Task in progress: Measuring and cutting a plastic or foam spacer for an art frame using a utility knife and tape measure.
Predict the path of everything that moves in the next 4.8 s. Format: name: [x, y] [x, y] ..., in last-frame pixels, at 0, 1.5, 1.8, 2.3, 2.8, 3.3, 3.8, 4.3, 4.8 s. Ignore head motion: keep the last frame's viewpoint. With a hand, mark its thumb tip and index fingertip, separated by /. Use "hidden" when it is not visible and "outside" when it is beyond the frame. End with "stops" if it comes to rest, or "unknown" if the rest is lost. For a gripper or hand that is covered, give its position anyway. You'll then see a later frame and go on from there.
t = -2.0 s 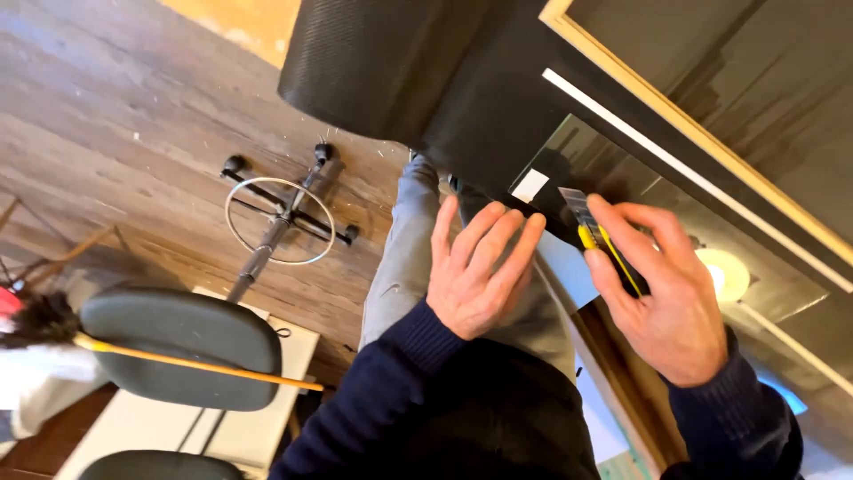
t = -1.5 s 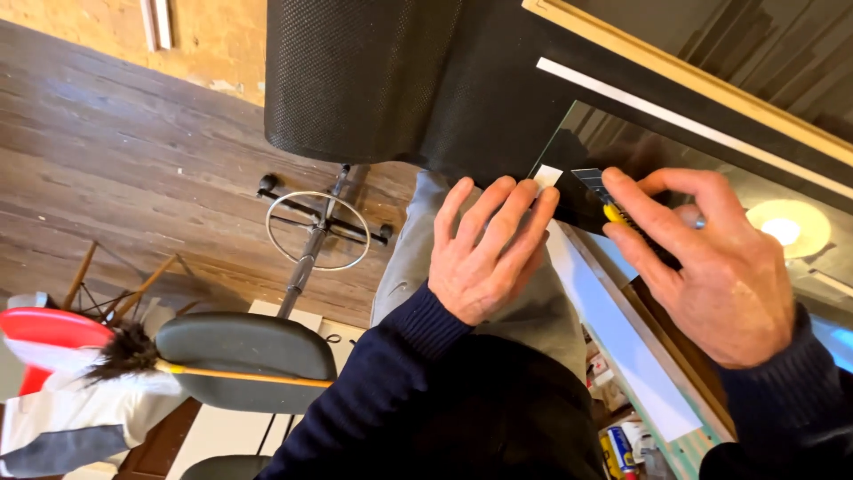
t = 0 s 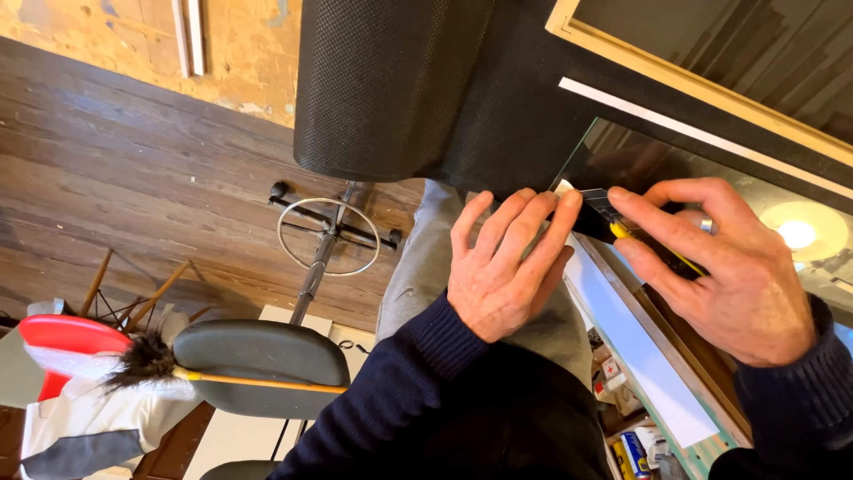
yellow and black utility knife: [637, 236] [671, 224] [631, 221] [617, 208] [612, 207] stops
left hand: [561, 248]/[572, 195] [557, 232]/[567, 188] [548, 228]/[559, 186] [546, 225]/[556, 185] [543, 226]/[549, 184] [548, 224]/[546, 183] stops
right hand: [625, 252]/[620, 199] [653, 236]/[657, 179] [633, 243]/[605, 212] [619, 239]/[578, 198] stops

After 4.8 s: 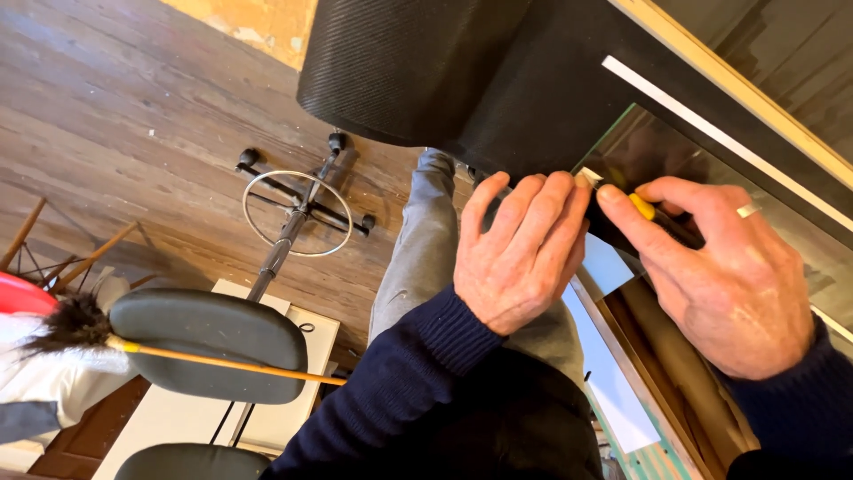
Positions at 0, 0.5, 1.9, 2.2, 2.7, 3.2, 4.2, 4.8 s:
yellow and black utility knife: [645, 208] [656, 214] [735, 278] [741, 277] [822, 295] outside outside outside
long white spacer strip: [741, 149] [741, 149] [741, 149] [741, 149] [741, 149] [741, 149] [741, 149] [780, 121]
small sliver of white tape: hidden [595, 176] [687, 221] [697, 223] [761, 240] outside outside outside
left hand: [576, 219]/[583, 180] [574, 217]/[582, 175] [655, 216]/[668, 205] [673, 225]/[687, 207] [742, 232]/[744, 222] outside outside outside
right hand: [645, 245]/[608, 197] [657, 248]/[614, 199] [714, 290]/[747, 222] [712, 294]/[748, 226] [775, 299]/[839, 238] outside outside outside

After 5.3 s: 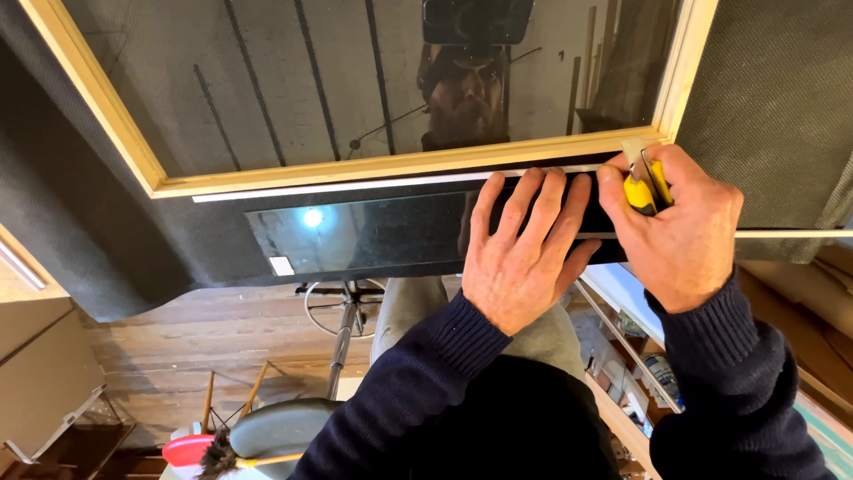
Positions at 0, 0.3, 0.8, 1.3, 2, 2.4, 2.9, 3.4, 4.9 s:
yellow and black utility knife: [645, 191] [640, 192] [637, 191] [641, 189] [643, 264] [427, 284] [370, 271] stops
long white spacer strip: [424, 180] [421, 183] [424, 185] [425, 184] [460, 172] stops
left hand: [588, 245]/[579, 181] [590, 245]/[579, 176] [589, 246]/[576, 175] [585, 246]/[572, 181] [566, 295]/[541, 226] [404, 311]/[376, 280] [375, 295]/[343, 259] [374, 293]/[339, 257] [367, 283]/[333, 248]
right hand: [607, 169]/[626, 174] [603, 170]/[624, 175] [602, 168]/[621, 176] [600, 167]/[626, 180] [628, 263]/[635, 205] [418, 291]/[407, 257] [367, 273]/[348, 242] stops

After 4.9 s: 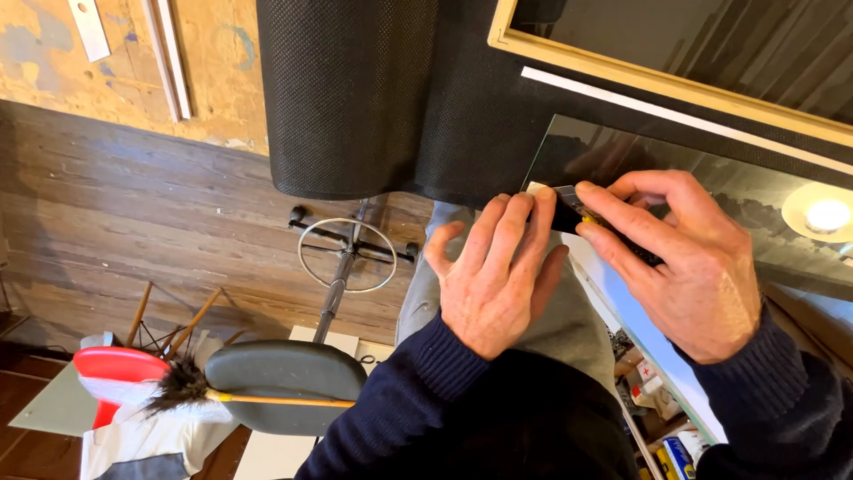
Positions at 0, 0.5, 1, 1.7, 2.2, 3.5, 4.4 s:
yellow and black utility knife: [602, 227] [606, 228] [609, 226] [602, 229] [607, 229] [772, 236] [780, 184]
long white spacer strip: [706, 125] [706, 125] [706, 125] [706, 125] [706, 125] [706, 125] [724, 134]
small sliver of white tape: hidden hidden hidden hidden [550, 188] [720, 180] [726, 126]
left hand: [554, 244]/[542, 191] [554, 250]/[550, 197] [554, 244]/[548, 197] [561, 253]/[544, 195] [562, 265]/[544, 197] [647, 262]/[669, 200] [690, 218]/[714, 133]
right hand: [588, 231]/[586, 185] [591, 238]/[591, 191] [596, 233]/[597, 185] [588, 236]/[586, 190] [588, 239]/[588, 191] [747, 235]/[793, 196] [756, 186]/[801, 131]

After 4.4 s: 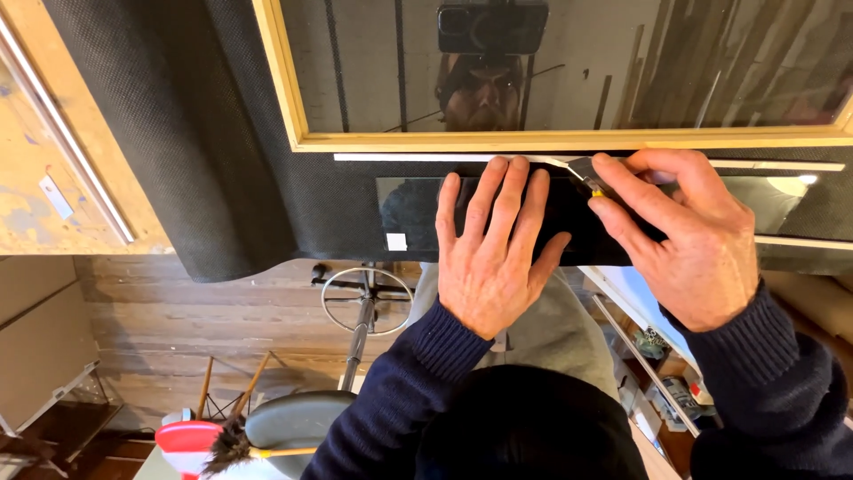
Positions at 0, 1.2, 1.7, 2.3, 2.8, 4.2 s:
yellow and black utility knife: [609, 200] [606, 194] [605, 185] [626, 181] [623, 178] [623, 173]
left hand: [561, 237]/[540, 170] [567, 239]/[539, 171] [570, 239]/[539, 171] [570, 240]/[538, 169] [570, 241]/[538, 168] [582, 242]/[545, 156]
right hand: [598, 204]/[604, 157] [593, 194]/[599, 156] [598, 193]/[598, 157] stops

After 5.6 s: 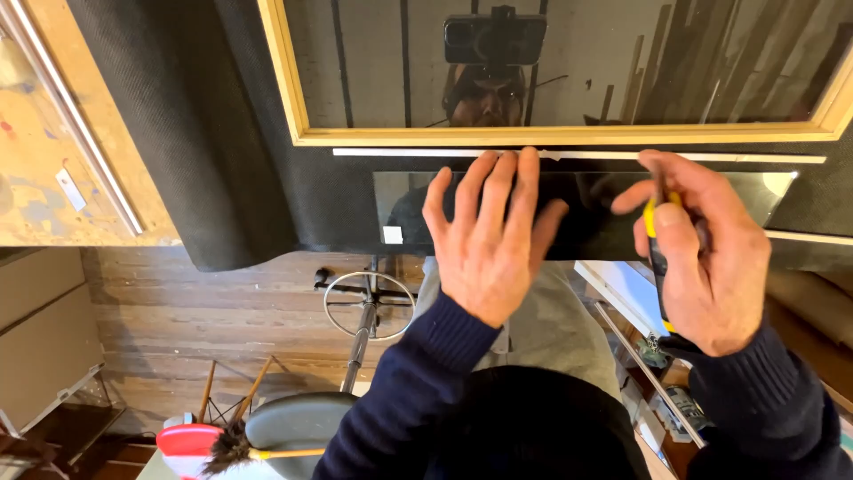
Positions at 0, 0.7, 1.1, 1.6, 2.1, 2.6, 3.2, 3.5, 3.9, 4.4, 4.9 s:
yellow and black utility knife: [658, 224] [665, 264] [594, 429] outside outside outside outside outside outside outside outside
long white spacer strip: [580, 155] [598, 194] [609, 308] [234, 426] [150, 476] [135, 479] outside [106, 475] [88, 463] outside outside
left hand: [566, 209]/[529, 146] [534, 219]/[539, 184] [474, 394]/[472, 371] outside outside outside outside outside/[177, 479] outside/[185, 467] outside outside
right hand: [659, 207]/[657, 167] [604, 220]/[622, 209] [516, 382]/[537, 375] outside/[303, 477] outside outside outside outside outside outside outside

